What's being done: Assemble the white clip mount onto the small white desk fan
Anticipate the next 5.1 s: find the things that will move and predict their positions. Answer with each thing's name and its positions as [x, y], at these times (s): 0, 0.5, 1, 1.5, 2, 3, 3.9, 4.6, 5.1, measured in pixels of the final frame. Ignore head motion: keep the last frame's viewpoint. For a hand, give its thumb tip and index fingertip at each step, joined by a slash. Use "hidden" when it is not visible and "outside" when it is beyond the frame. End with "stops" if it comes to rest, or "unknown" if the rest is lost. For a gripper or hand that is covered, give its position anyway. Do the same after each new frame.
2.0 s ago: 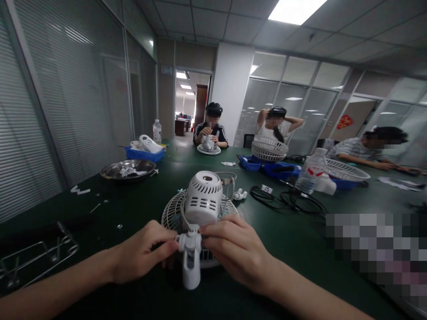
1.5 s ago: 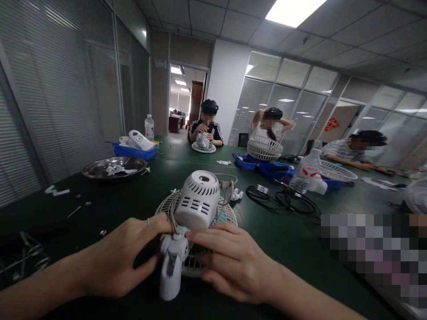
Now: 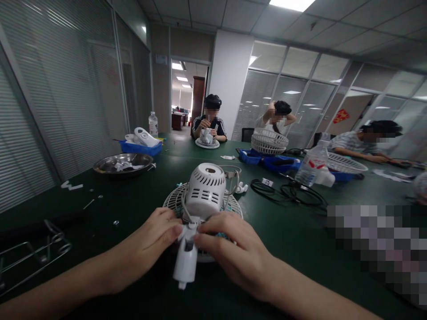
small white desk fan: [204, 203] [203, 213] [206, 215] [205, 208] [206, 209] [214, 204] stops
white plastic connector arm: [242, 188] hidden hidden hidden [243, 188] [260, 193] [259, 205] [273, 210] [265, 206]
bolt with teal wing knob: [179, 185] [179, 185] [179, 185] [179, 185] [179, 185] [179, 185] [195, 179] hidden hidden
left hand: [181, 223]/[187, 237] [176, 219]/[184, 218] [173, 217]/[179, 215] [179, 207]/[175, 198] [179, 216]/[175, 213] [195, 264]/[199, 220] [184, 173]/[193, 178] [185, 181]/[183, 182] [172, 188]/[162, 188]
right hand: [209, 251]/[195, 245] [192, 232]/[187, 210] [176, 239]/[170, 211] [229, 158]/[226, 156] [238, 191]/[240, 189] [261, 201]/[255, 188] [257, 216]/[256, 202] [268, 183]/[283, 204] [266, 189]/[278, 209]

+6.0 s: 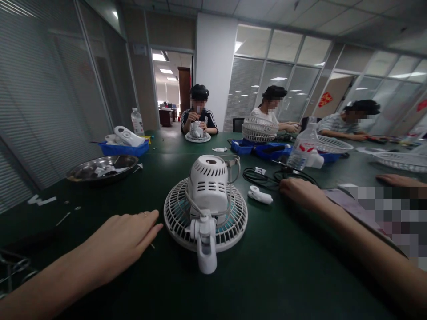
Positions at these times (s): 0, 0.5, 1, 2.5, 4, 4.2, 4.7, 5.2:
bolt with teal wing knob: [151, 245] [153, 246] hidden hidden [136, 262] stops
left hand: [161, 225]/[158, 227] [161, 247]/[159, 251] [169, 246]/[168, 248] [195, 243]/[197, 233] [171, 213]/[172, 201] [168, 212]/[168, 199] [164, 207]/[166, 193] [164, 200]/[165, 188]
right hand: [279, 192]/[281, 189] [280, 194]/[281, 191] [273, 198]/[274, 203] [221, 246]/[211, 232] [225, 254]/[200, 246] [223, 253]/[197, 250] [219, 260]/[192, 255] [218, 264]/[188, 253]

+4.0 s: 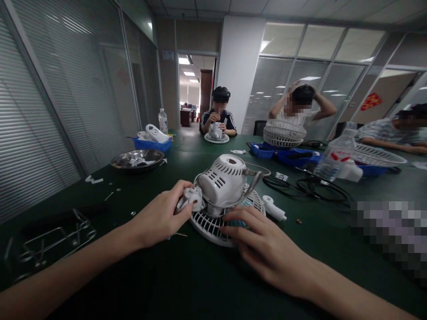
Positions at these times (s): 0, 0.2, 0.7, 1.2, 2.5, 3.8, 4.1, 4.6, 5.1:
left hand: [197, 203]/[196, 194] [194, 202]/[192, 192] [189, 198]/[190, 187] [189, 192]/[189, 181] [207, 228]/[213, 239] [203, 235]/[205, 253] [211, 222]/[217, 219] [200, 223]/[205, 235] [213, 231]/[218, 221]
right hand: [244, 248]/[221, 237] [242, 246]/[219, 239] [237, 252]/[213, 243] [237, 255]/[210, 240] [236, 238]/[230, 222] [239, 238]/[234, 225] [240, 240]/[233, 226] [241, 239]/[229, 222] [239, 241]/[228, 224]

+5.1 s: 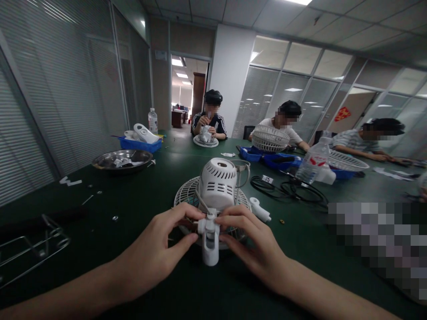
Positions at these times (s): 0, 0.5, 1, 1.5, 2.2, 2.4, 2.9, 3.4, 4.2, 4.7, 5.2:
small white desk fan: [215, 196] [215, 195] [214, 191] [215, 198] [206, 201] [207, 199] stops
left hand: [201, 233]/[206, 223] [201, 223]/[204, 216] [205, 223]/[208, 222] [204, 237]/[210, 222] [203, 248]/[207, 238] [197, 245]/[204, 230] [194, 232]/[199, 222] [191, 228]/[199, 218] [192, 225]/[194, 219] [196, 220]/[184, 220] [192, 220]/[187, 229]
right hand: [226, 242]/[216, 225] [224, 239]/[215, 223] [227, 233]/[217, 218] [227, 229]/[221, 227] [229, 237]/[224, 239] [230, 243]/[218, 238] [234, 251]/[212, 230] [227, 253]/[205, 226] [228, 250]/[203, 231] [229, 253]/[210, 224] [230, 252]/[209, 225]

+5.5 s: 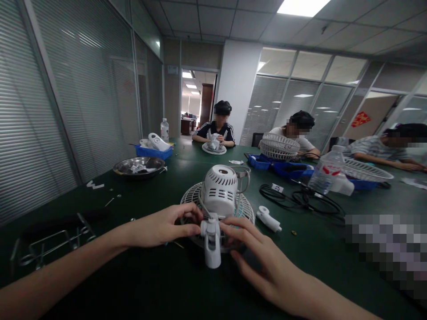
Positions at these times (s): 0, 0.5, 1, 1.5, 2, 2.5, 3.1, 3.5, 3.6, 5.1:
left hand: [203, 232]/[205, 226] [200, 219]/[204, 226] [204, 235]/[205, 222] [204, 228]/[205, 224] [203, 224]/[206, 231] [202, 217]/[204, 229] [201, 221]/[203, 221] [199, 234]/[203, 224] stops

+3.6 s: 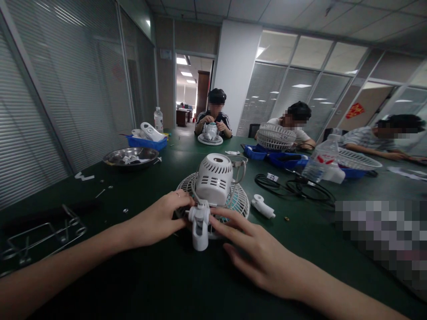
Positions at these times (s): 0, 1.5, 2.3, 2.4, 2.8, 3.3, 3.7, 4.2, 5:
left hand: [192, 221]/[197, 215] [194, 221]/[195, 215] [195, 211]/[197, 209] [195, 213]/[197, 209] [195, 220]/[196, 207] [205, 221]/[204, 230] [206, 228]/[212, 236] [208, 231]/[210, 242] [205, 221]/[210, 212]
right hand: [234, 252]/[207, 221] [230, 252]/[207, 218] [231, 245]/[207, 220] [232, 247]/[208, 221] [233, 243]/[210, 219] [234, 232]/[220, 207] [238, 242]/[222, 232] [236, 239]/[230, 217] [238, 258]/[219, 255]

